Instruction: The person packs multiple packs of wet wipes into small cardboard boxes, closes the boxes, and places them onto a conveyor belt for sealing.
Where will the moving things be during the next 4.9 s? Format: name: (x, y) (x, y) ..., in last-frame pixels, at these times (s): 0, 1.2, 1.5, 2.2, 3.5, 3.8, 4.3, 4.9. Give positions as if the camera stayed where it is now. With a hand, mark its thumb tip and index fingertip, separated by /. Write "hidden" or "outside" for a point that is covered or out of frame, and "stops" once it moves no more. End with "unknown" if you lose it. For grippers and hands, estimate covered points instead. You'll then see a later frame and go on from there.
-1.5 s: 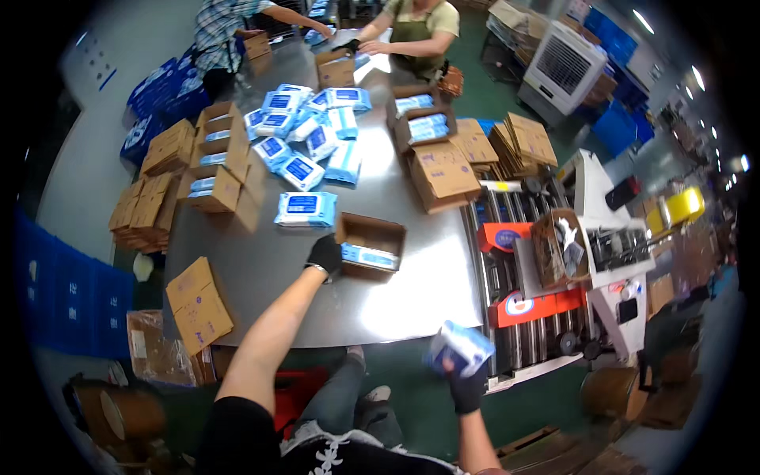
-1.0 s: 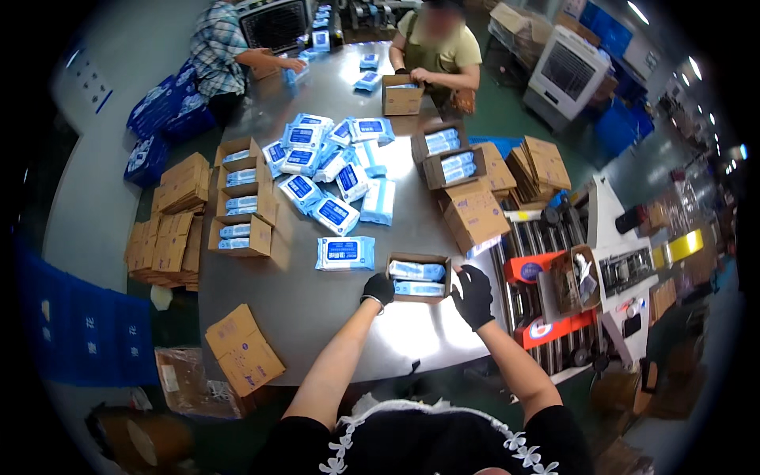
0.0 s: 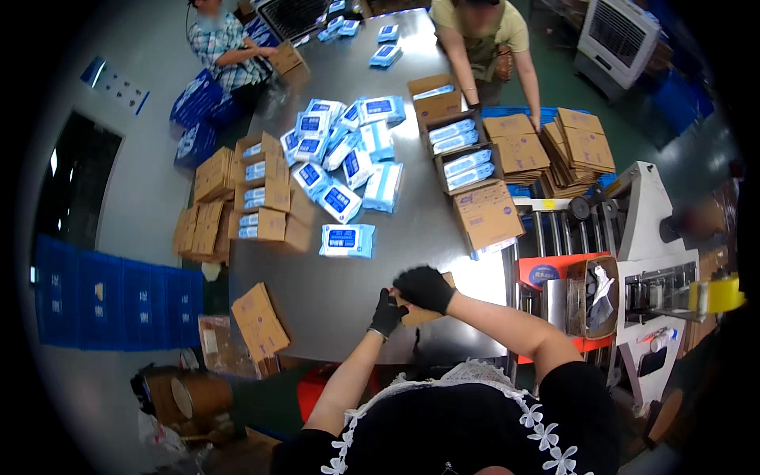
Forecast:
small cardboard box: (488, 217) (484, 220) (464, 247) (403, 313) (510, 309) (535, 324) hidden hidden
stack of flattened cardboard boxes: (260, 322) (260, 322) (260, 322) (260, 322) (260, 322) (260, 322) (267, 317) (285, 315)
small cardboard box: hidden hidden hidden hidden hidden hidden (276, 313) (294, 312)
left hand: (410, 307)/(394, 293) (469, 206)/(460, 198) (441, 218)/(438, 238) (389, 305)/(384, 300) (484, 326)/(482, 310) (427, 314)/(423, 305) (265, 344)/(252, 344) (290, 341)/(273, 340)
right hand: (401, 293)/(401, 286) (503, 234)/(507, 226) (485, 246)/(494, 247) (428, 308)/(436, 302) (486, 328)/(495, 302) (485, 326)/(491, 308) (316, 340)/(317, 329) (318, 337)/(323, 337)

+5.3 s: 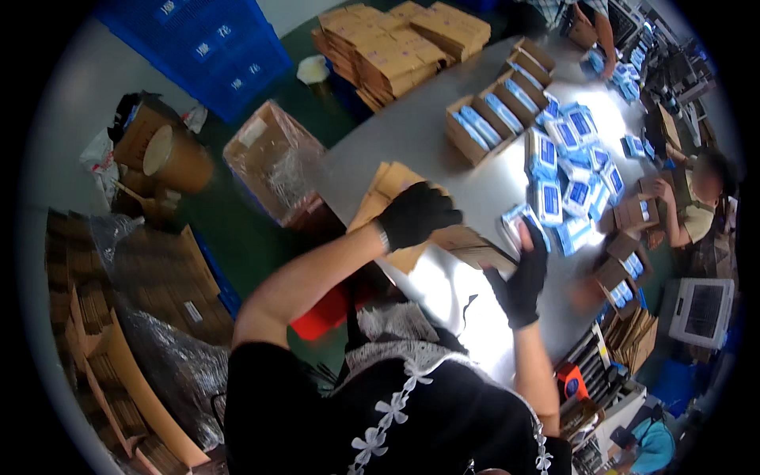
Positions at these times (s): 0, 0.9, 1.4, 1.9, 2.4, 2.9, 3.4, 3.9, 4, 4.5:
small cardboard box: (468, 242) (485, 297) (497, 281) (498, 280) (469, 278) (465, 284) (454, 289) (470, 287) (479, 285) (506, 308)
blue wet wipes pack: (522, 227) (522, 227) (522, 227) (522, 227) (522, 227) (501, 240) (535, 201) (518, 215) (541, 212) (510, 311)
blue wet wipes pack: (549, 202) (549, 202) (549, 202) (549, 202) (549, 202) (549, 202) (537, 212) (530, 205) (556, 199) (527, 302)
left hand: (436, 220)/(452, 217) (477, 283)/(478, 271) (498, 278)/(506, 259) (472, 290)/(494, 248) (445, 265)/(442, 256) (452, 270)/(447, 262) (436, 278)/(434, 267) (462, 270)/(456, 259) (465, 265)/(463, 260) (499, 287)/(495, 284)
right hand: (495, 260)/(517, 234) (509, 304)/(525, 282) (520, 271)/(526, 267) (521, 290)/(508, 281) (447, 277)/(447, 277) (498, 241)/(512, 234) (533, 195)/(540, 194) (507, 223)/(522, 210) (530, 229)/(550, 213) (502, 328)/(522, 309)

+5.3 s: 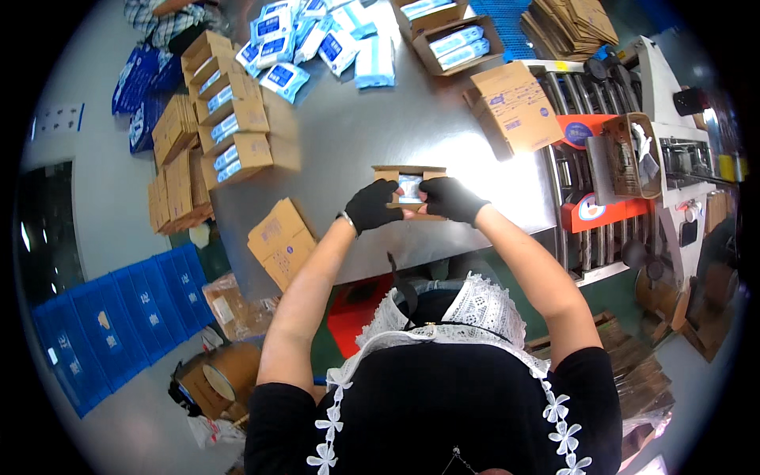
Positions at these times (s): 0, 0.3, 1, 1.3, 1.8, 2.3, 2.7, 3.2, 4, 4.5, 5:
small cardboard box: (410, 192) (420, 197) (567, 174) (581, 172) hidden hidden hidden hidden hidden hidden hidden
small cardboard box: (514, 109) (514, 109) (514, 109) (514, 112) (454, 163) (430, 191) (413, 179) (434, 166) (589, 159) hidden hidden
small cardboard box: (457, 46) (457, 46) (457, 46) (457, 46) (457, 46) (457, 46) (457, 46) (457, 46) (457, 46) (436, 44) (434, 84)
small cardboard box: (429, 9) (429, 9) (429, 9) (429, 9) (429, 9) (429, 9) (429, 9) (429, 9) (429, 9) (432, 2) (430, 42)
small cardboard box: outside outside outside outside outside outside outside outside outside outside (432, 17)
left hand: (409, 211)/(395, 188) (394, 204)/(393, 189) (521, 198)/(521, 183) (386, 226)/(386, 221) (428, 158)/(419, 132) (389, 163)/(393, 174) (420, 202)/(414, 193) (400, 175)/(409, 165) (418, 0)/outside outside (413, 2)/(419, 0)
right hand: (424, 212)/(426, 197) (369, 195)/(371, 176) (553, 175)/(554, 156) (547, 144)/(564, 122) (501, 194)/(498, 180) (463, 172)/(468, 175) (421, 212)/(414, 190) (380, 177)/(382, 156) (511, 111)/(515, 82) (420, 25)/(415, 26) (423, 59)/(423, 64)

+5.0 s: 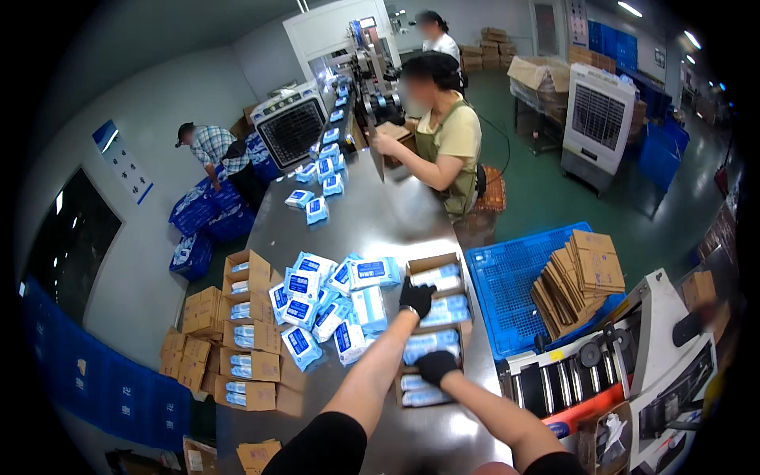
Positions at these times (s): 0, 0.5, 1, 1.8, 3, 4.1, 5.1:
small cardboard box: (426, 387) (434, 471) outside outside outside (538, 471) hidden
small cardboard box: (431, 348) (430, 437) (428, 445) (428, 445) (428, 445) (428, 445) (407, 463)
small cardboard box: (442, 311) (429, 404) (435, 403) stops
small cardboard box: (435, 277) (419, 364) stops
left hand: (427, 295)/(434, 289) (423, 394)/(420, 380) outside outside outside (404, 464)/(383, 466) (401, 473)/(380, 462)
right hand: (419, 368)/(419, 370) (425, 456)/(426, 453) outside outside outside (501, 467)/(513, 452) (416, 471)/(421, 468)

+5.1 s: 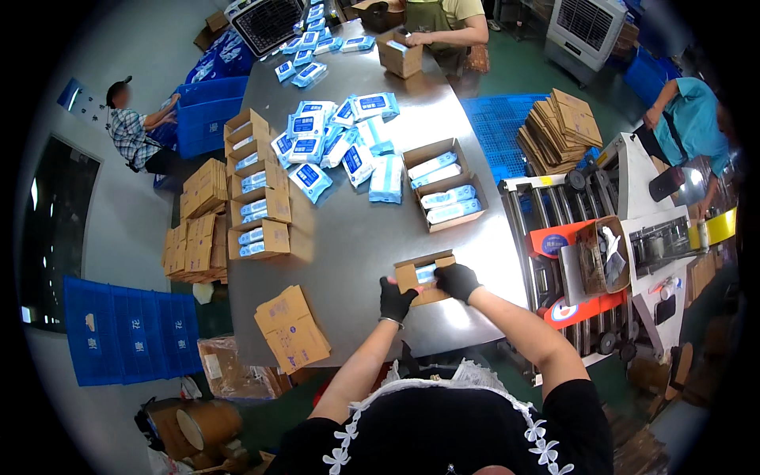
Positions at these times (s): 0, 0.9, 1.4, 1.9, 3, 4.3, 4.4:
small cardboard box: (426, 277) (552, 275) hidden hidden hidden hidden hidden
small cardboard box: (450, 203) (443, 205) (402, 304) (417, 298) hidden hidden hidden
small cardboard box: (433, 166) (433, 166) (433, 166) (433, 166) (413, 285) (544, 281) (542, 280)
left hand: (421, 293)/(398, 285) (419, 217)/(409, 219) (402, 316)/(393, 312) (400, 312)/(390, 298) (409, 317)/(400, 312) (415, 310)/(415, 303) (397, 309)/(397, 302)
right hand: (436, 285)/(439, 283) (521, 280)/(521, 262) (423, 324)/(415, 301) (375, 306)/(371, 287) (442, 311)/(443, 286) (497, 293)/(508, 269) (480, 298)/(489, 275)

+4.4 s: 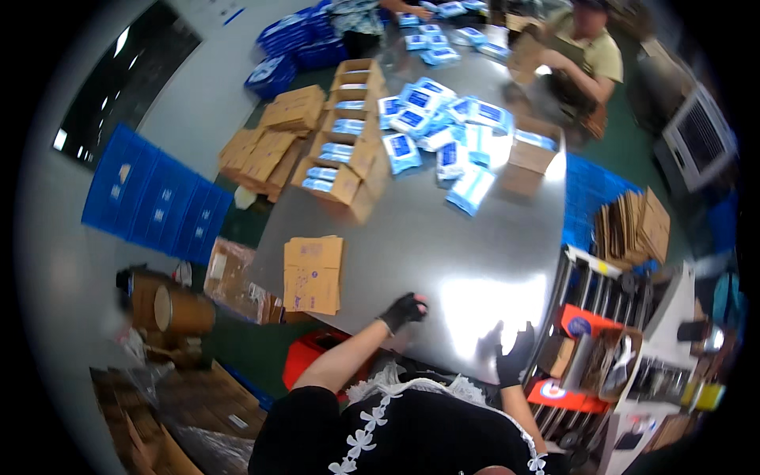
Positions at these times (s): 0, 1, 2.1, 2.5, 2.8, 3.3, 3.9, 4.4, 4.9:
small cardboard box: (324, 180) (341, 188) (473, 335) (480, 365) (500, 360) (510, 359) (517, 353) (557, 356) hidden
small cardboard box: (340, 152) (347, 151) (461, 272) (472, 318) (472, 318) (472, 318) (472, 318) (472, 318) (483, 346)
small cardboard box: (349, 126) (362, 134) (436, 244) (462, 277) stops
small cardboard box: (351, 104) (357, 108) (419, 215) (437, 243) stops
small cardboard box: (354, 85) (366, 92) (389, 187) (412, 210) stops
small cardboard box: (356, 69) (355, 71) (376, 141) (388, 181) stops
left hand: (423, 309)/(425, 303) (358, 82)/(361, 68) (411, 202)/(409, 193) (453, 371)/(439, 366) (478, 362)/(472, 359) (503, 377)/(503, 354) (495, 351)/(485, 341) (456, 356)/(443, 361) (475, 347)/(474, 340)
right hand: (499, 340)/(518, 324) (338, 167)/(335, 142) (465, 303)/(463, 282) (505, 345)/(516, 332) (531, 343)/(535, 348) (509, 385)/(527, 365) (510, 333)/(519, 325) (531, 333)/(547, 321) (487, 354)/(493, 349)

